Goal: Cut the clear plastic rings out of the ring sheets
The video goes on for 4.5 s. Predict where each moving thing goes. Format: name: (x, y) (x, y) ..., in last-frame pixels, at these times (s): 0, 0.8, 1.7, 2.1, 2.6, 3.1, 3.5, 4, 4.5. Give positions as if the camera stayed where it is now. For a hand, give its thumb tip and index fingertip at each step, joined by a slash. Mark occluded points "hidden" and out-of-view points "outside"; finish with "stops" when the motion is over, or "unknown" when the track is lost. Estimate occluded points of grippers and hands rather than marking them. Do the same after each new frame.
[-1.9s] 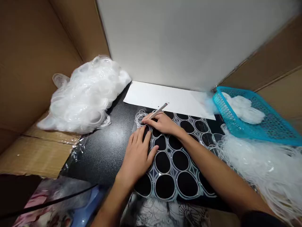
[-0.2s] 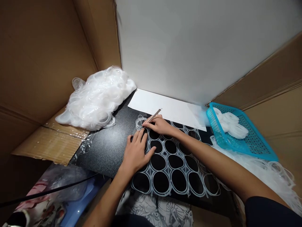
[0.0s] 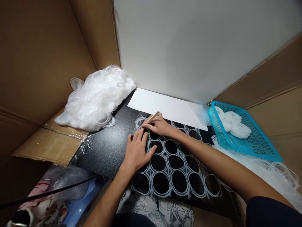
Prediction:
white craft knife: (152, 118) (154, 120) (145, 113) (165, 98) outside hidden hidden hidden hidden
pair of clear plastic rings: (140, 122) (140, 122) (142, 116) (148, 108) outside outside outside outside outside
left hand: (154, 144)/(150, 133) (152, 147)/(149, 137) (152, 148)/(148, 137) (146, 144)/(144, 138) (151, 204)/(175, 195) outside outside outside outside
right hand: (143, 124)/(142, 128) (144, 127)/(142, 130) (144, 106)/(139, 108) (150, 105)/(149, 110) outside unknown

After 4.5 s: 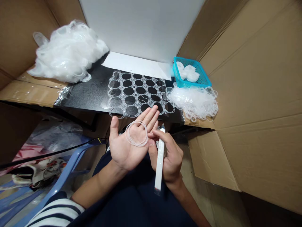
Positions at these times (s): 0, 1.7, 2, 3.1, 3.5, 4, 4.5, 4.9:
white craft knife: (160, 160) (196, 74) (160, 98) (218, 81) (201, 104) (257, 58) (217, 109) (200, 111)
clear plastic ring sheet: (139, 94) (139, 94) (137, 90) (195, 93) (188, 95) (217, 76) (196, 98) (193, 97)
pair of clear plastic rings: (137, 134) (184, 79) (184, 79) hidden hidden hidden hidden hidden
single clear plastic ring: (143, 98) (143, 98) (143, 98) (143, 98) (146, 105) (153, 95) (153, 99) (159, 99)
right hand: (152, 142)/(151, 133) (186, 74)/(185, 77) (153, 93)/(154, 91) (218, 80)/(214, 79) (199, 100)/(201, 93) (237, 53)/(236, 51) (218, 104)/(220, 98) (198, 105)/(201, 97)

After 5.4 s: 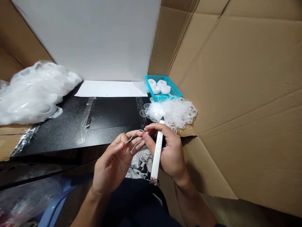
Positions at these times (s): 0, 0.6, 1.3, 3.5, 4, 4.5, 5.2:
white craft knife: (157, 151) (143, 188) outside (179, 109) (168, 112) (175, 110) (112, 120)
single clear plastic ring: (137, 139) (130, 145) (116, 178) hidden hidden hidden hidden
left hand: (124, 138)/(126, 151) (107, 144)/(124, 138) (51, 170)/(90, 142) (15, 120)/(20, 120) (162, 101)/(159, 96) (153, 96)/(150, 93) outside
right hand: (144, 135)/(144, 130) (127, 157)/(121, 150) (124, 201)/(120, 202) (173, 101)/(173, 98) (166, 106)/(165, 105) (168, 105)/(167, 103) (104, 114)/(100, 113)

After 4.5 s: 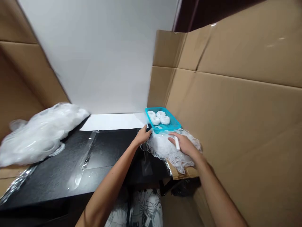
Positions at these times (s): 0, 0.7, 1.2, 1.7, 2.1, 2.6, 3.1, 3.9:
white craft knife: (177, 143) (112, 158) (49, 123) (60, 132) (68, 136) (37, 136) (50, 148) (87, 130)
clear plastic ring sheet: hidden (34, 136) (9, 134) (32, 136) (41, 146) (31, 158) (26, 161) (54, 130)
left hand: (153, 128)/(151, 125) (10, 137)/(7, 139) outside/(4, 112) (17, 109)/(27, 120) (31, 125)/(32, 132) (9, 148)/(22, 152) (10, 143)/(23, 145) (21, 111)/(33, 113)
right hand: (169, 138)/(168, 135) (104, 151)/(101, 150) (35, 124)/(37, 107) (33, 129)/(39, 116) (36, 133)/(34, 131) (7, 142)/(10, 145) (26, 151)/(31, 145) (70, 118)/(75, 121)

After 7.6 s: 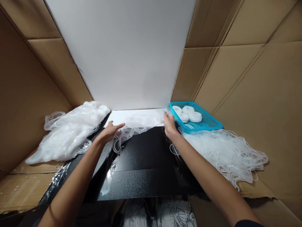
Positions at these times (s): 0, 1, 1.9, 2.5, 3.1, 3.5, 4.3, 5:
white craft knife: hidden (136, 128) (145, 129) (134, 130) (211, 168) (169, 156) (166, 72) (180, 158)
clear plastic ring sheet: (137, 126) (128, 134) (128, 135) (130, 139) (144, 143) (142, 143) (138, 93) (140, 141)
left hand: (125, 125)/(116, 119) (117, 136)/(120, 125) (117, 138)/(120, 129) (119, 143)/(120, 132) (119, 138)/(118, 131) (120, 144)/(115, 133) (111, 78)/(109, 74) (111, 148)/(109, 141)
right hand: (163, 109)/(164, 111) (136, 125)/(133, 123) (142, 126)/(142, 126) (132, 132)/(132, 127) (192, 145)/(190, 151) (166, 151)/(171, 146) (165, 65)/(166, 66) (178, 151)/(176, 145)

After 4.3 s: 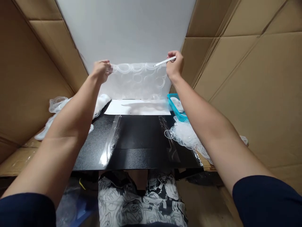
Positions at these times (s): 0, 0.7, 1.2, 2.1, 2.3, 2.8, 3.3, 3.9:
white craft knife: (165, 61) (172, 141) (198, 129) (173, 131) (173, 131) (172, 140) (180, 120) (171, 130)
clear plastic ring sheet: (138, 82) (137, 126) (136, 126) (133, 126) stops
left hand: (111, 64)/(110, 60) (111, 130)/(109, 124) unknown
right hand: (165, 53)/(165, 55) (170, 135)/(169, 130) (200, 126)/(194, 119) (163, 138)/(162, 137) (162, 139)/(163, 138) (163, 138)/(159, 139) (170, 114)/(167, 114) (158, 135)/(157, 135)

